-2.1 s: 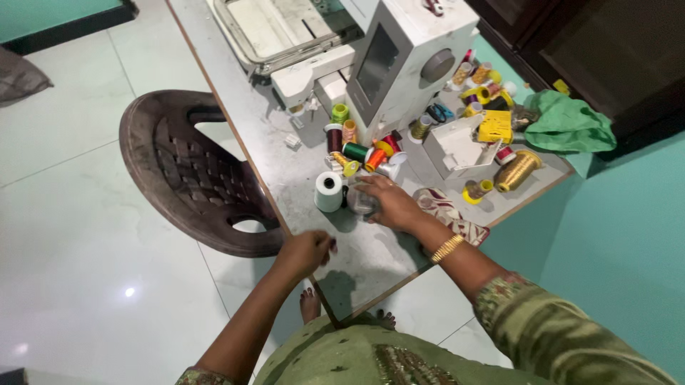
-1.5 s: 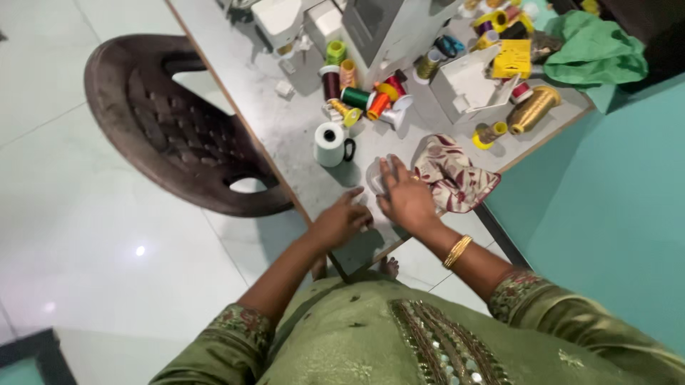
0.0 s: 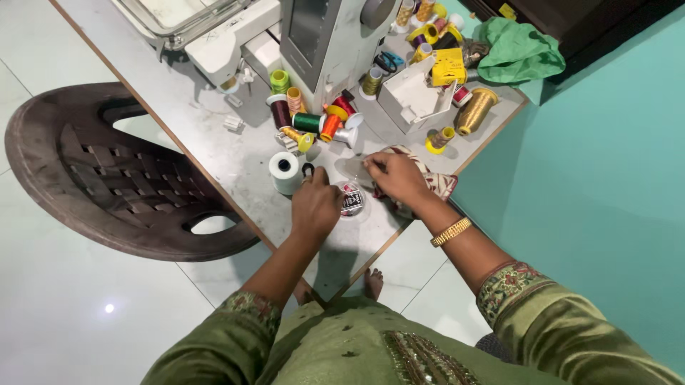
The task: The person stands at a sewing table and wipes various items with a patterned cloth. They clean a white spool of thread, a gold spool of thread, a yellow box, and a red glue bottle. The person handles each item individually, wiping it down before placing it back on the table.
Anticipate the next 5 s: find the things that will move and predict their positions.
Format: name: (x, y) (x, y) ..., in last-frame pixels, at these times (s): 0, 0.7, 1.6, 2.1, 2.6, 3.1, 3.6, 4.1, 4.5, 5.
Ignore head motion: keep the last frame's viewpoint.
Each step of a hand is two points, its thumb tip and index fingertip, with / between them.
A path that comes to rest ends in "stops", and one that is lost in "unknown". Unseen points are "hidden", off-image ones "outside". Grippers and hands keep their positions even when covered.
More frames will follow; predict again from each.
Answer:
small clear plastic container: (352, 171) (358, 174) (337, 200) (339, 203) (338, 204) (336, 206) (290, 241) (251, 160) stops
white thread spool: (286, 172) (286, 172) (286, 172) (286, 172) (286, 172) (286, 172) (286, 172) (282, 172) (288, 183) (337, 208)
left hand: (343, 195)/(336, 196) (334, 193)/(331, 187) (336, 209)/(326, 198) (335, 212)/(326, 203) (334, 214)/(326, 204) (326, 224)/(314, 213) (278, 238)/(277, 240) (251, 162)/(230, 160) (243, 172)/(239, 166) (338, 193)/(344, 167)
right hand: (366, 165)/(365, 161) (365, 178)/(361, 171) (341, 223)/(341, 195) (337, 223)/(342, 198) (338, 227)/(344, 200) (340, 229)/(342, 198) (305, 257)/(299, 208) (285, 194)/(296, 156) (288, 187)/(293, 171) (339, 224)/(351, 157)

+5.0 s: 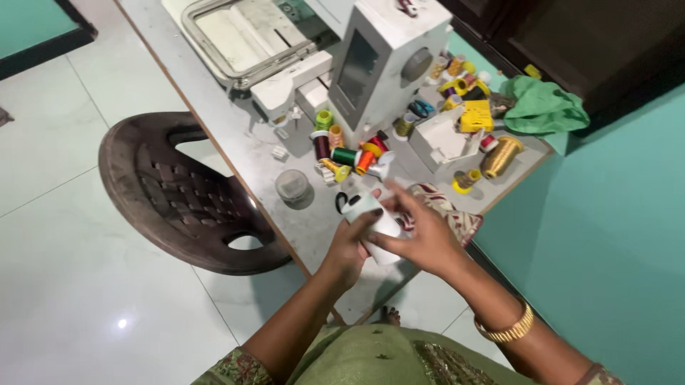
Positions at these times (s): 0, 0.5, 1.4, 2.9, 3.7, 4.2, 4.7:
white thread spool: (372, 227) (436, 226) (543, 200) (544, 209) (537, 194) outside (498, 195)
left hand: (373, 213)/(378, 192) (413, 213)/(416, 199) (337, 197)/(346, 200) (456, 232)/(424, 157) (455, 250)/(462, 245) (162, 306)/(169, 288) (468, 249)/(453, 208)
right hand: (373, 240)/(387, 182) (436, 258)/(448, 197) (581, 197)/(522, 192) (576, 211)/(534, 201) (561, 193)/(536, 190) outside (504, 220)/(511, 184)

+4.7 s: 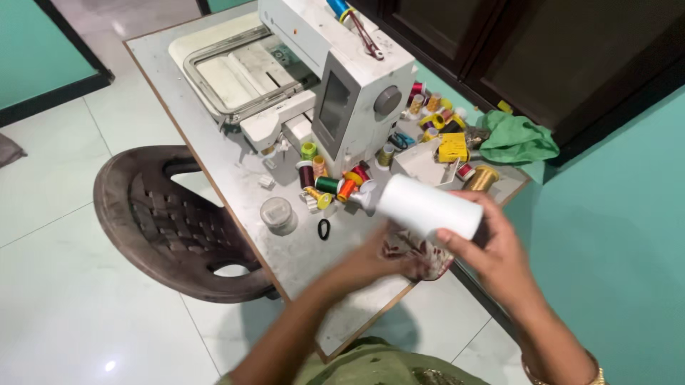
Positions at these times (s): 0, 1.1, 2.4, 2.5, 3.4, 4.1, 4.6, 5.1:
white thread spool: (430, 212) (434, 279) (432, 290) (434, 246) (421, 293) (430, 279) (418, 221) (363, 242)
left hand: (417, 266)/(409, 230) (416, 262)/(415, 279) (411, 267)/(404, 290) (414, 278)/(408, 299) (398, 265)/(396, 284) (385, 261)/(387, 278) (377, 237)/(349, 200) (384, 233)/(362, 209)
right hand: (441, 236)/(449, 205) (452, 280)/(443, 264) (452, 286)/(447, 269) (451, 250)/(452, 234) (432, 292)/(428, 273) (461, 258)/(431, 250) (453, 222)/(426, 220) (402, 246)/(376, 230)

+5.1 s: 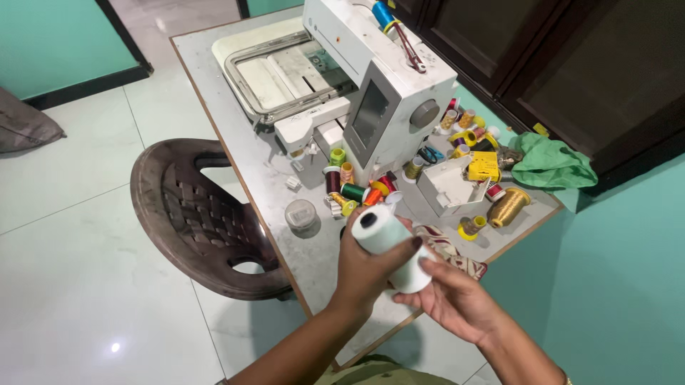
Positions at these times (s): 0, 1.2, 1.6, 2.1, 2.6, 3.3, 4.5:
white thread spool: (392, 249) (404, 251) (407, 256) (321, 249) (318, 238) (325, 239) (336, 239)
left hand: (417, 242)/(395, 216) (419, 228)/(387, 195) (424, 239)/(392, 197) (340, 240)/(325, 230) (333, 234)/(321, 229) (334, 246)/(333, 228) (427, 266)/(433, 262)
right hand: (431, 257)/(404, 238) (462, 254)/(409, 240) (447, 250)/(402, 258) (396, 278)/(382, 275) (383, 275)/(373, 268) (440, 269)/(440, 264) (605, 141)/(596, 134)

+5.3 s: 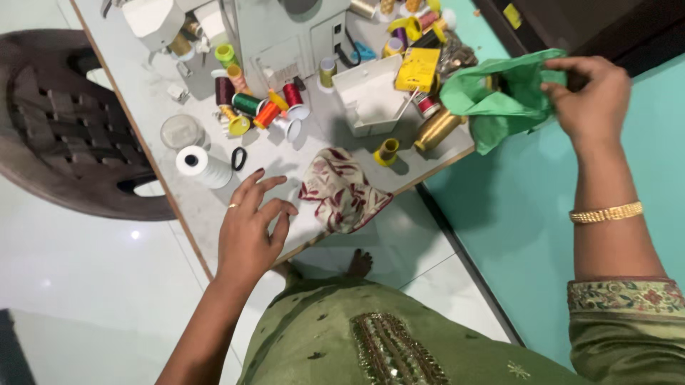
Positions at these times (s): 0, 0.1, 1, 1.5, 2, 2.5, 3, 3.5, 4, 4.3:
green bag: (503, 96) (507, 95) (520, 189) (487, 259) (501, 249) (483, 254) (472, 238) (425, 232) stops
left hand: (283, 215)/(288, 214) (283, 214)/(289, 214) (290, 224)/(296, 225) (321, 225)/(326, 223) (340, 232)/(348, 231) (357, 249)/(363, 242) (363, 247)/(368, 242) (348, 227)/(354, 223) (280, 188)/(281, 181) (245, 178)/(245, 173)
right hand: (545, 88)/(550, 66) (553, 95)/(561, 75) (577, 198)/(574, 180) (513, 266)/(512, 263) (510, 267)/(505, 263) (497, 258)/(488, 254) (488, 249)/(481, 250) (451, 236)/(451, 231) (444, 172)/(445, 168) (453, 128)/(482, 125)

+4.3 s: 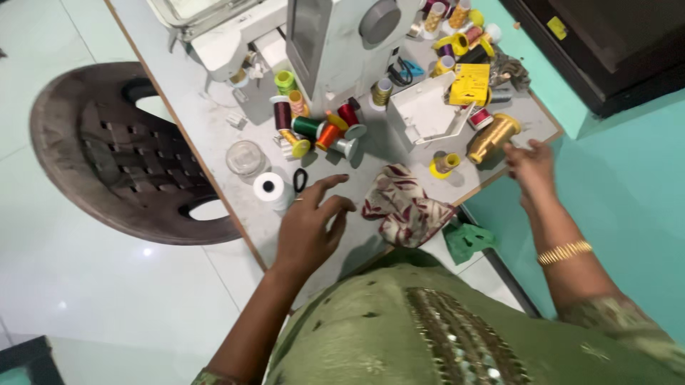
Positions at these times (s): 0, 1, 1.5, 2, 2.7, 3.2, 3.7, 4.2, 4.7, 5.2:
gold thread spool: (491, 139) (435, 183) (372, 141) (377, 166) (412, 160) (416, 103) (463, 122) (425, 114) (406, 124) (394, 86)
maroon and cream patterned cloth: (406, 206) (406, 206) (392, 198) (383, 149) (420, 112) (470, 134) (467, 120) (461, 130) (449, 130) (459, 107)
left hand: (343, 211)/(346, 207) (436, 197)/(442, 142) (383, 174)/(385, 165) (396, 186)/(399, 176) (421, 191)/(421, 170) (436, 134)/(438, 98) (474, 149)/(441, 109) (450, 140)/(409, 110) (428, 94)/(410, 88) (381, 42)/(366, 26)
right hand: (504, 145)/(528, 140) (460, 179)/(446, 161) (406, 212)/(390, 199) (419, 192)/(401, 182) (465, 133)/(449, 78) (495, 132)/(486, 95) (518, 127)/(466, 78) (449, 124)/(445, 127) (434, 171)/(438, 100) (462, 84)/(436, 90)

